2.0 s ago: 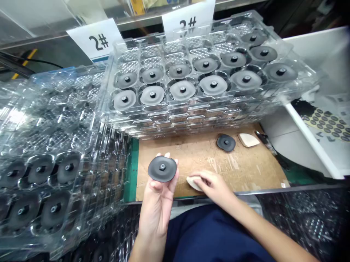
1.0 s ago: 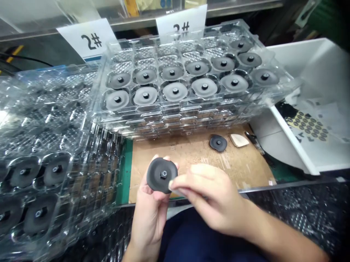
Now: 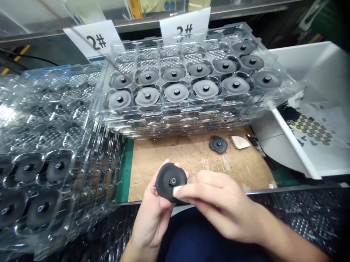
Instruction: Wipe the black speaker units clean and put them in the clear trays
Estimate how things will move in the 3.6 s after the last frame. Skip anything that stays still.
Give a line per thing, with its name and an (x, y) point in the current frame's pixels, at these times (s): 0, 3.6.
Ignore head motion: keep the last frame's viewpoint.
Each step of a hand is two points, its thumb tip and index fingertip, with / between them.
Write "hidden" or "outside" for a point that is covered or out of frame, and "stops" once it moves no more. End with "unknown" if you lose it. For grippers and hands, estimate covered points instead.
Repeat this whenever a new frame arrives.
black speaker unit: (171, 182) outside
right hand: (195, 198)/(179, 197) outside

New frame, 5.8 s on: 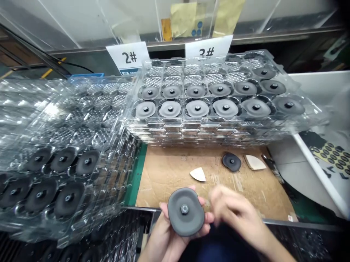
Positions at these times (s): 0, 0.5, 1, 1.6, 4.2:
black speaker unit: (185, 211) (212, 241) (226, 255) (233, 248) hidden
left hand: (164, 201)/(190, 191) outside/(173, 199) outside/(188, 196) outside/(211, 188) (164, 185)/(166, 176)

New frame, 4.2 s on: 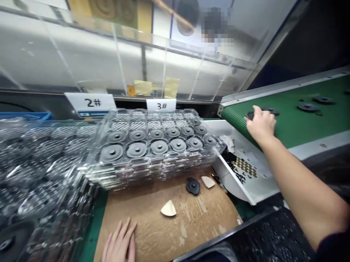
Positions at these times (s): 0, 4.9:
black speaker unit: (254, 115) (137, 223)

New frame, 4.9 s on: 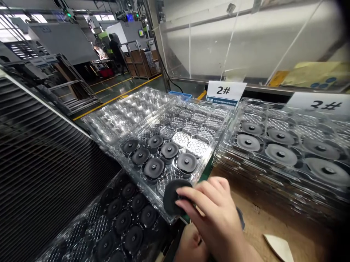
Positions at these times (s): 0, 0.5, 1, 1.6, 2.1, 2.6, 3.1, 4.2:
black speaker unit: (177, 197) outside outside outside outside outside outside outside
right hand: (182, 197)/(181, 193) outside outside outside outside outside outside outside

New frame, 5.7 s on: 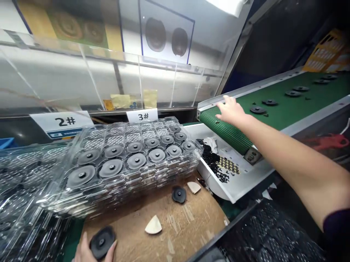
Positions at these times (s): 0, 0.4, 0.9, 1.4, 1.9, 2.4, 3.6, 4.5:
white wedge sponge: (153, 226) (153, 226) (153, 226) (153, 226) (145, 243) (119, 250) hidden (156, 214)
black speaker unit: hidden hidden (215, 248) (205, 257) (115, 257) outside hidden (133, 251)
right hand: (214, 118)/(216, 108) (221, 106)/(225, 105) outside/(193, 257) (206, 239)/(191, 251) (147, 240)/(141, 238) (122, 255)/(107, 260) (142, 246)/(131, 254) (156, 220)/(149, 210)

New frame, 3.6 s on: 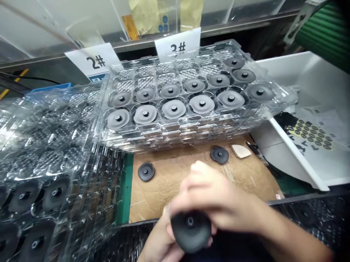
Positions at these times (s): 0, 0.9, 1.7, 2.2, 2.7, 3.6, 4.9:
white wedge sponge: hidden (201, 174) (196, 188) (160, 189) (196, 220) (191, 184) (176, 220)
black speaker unit: hidden (176, 199) (174, 193) (165, 204) (177, 208) (170, 195) hidden
right hand: (189, 209)/(175, 210) (200, 180)/(191, 169) (197, 186)/(191, 182) (179, 209)/(164, 200) (199, 219)/(184, 217) (197, 189)/(187, 186) (198, 240)/(178, 234)

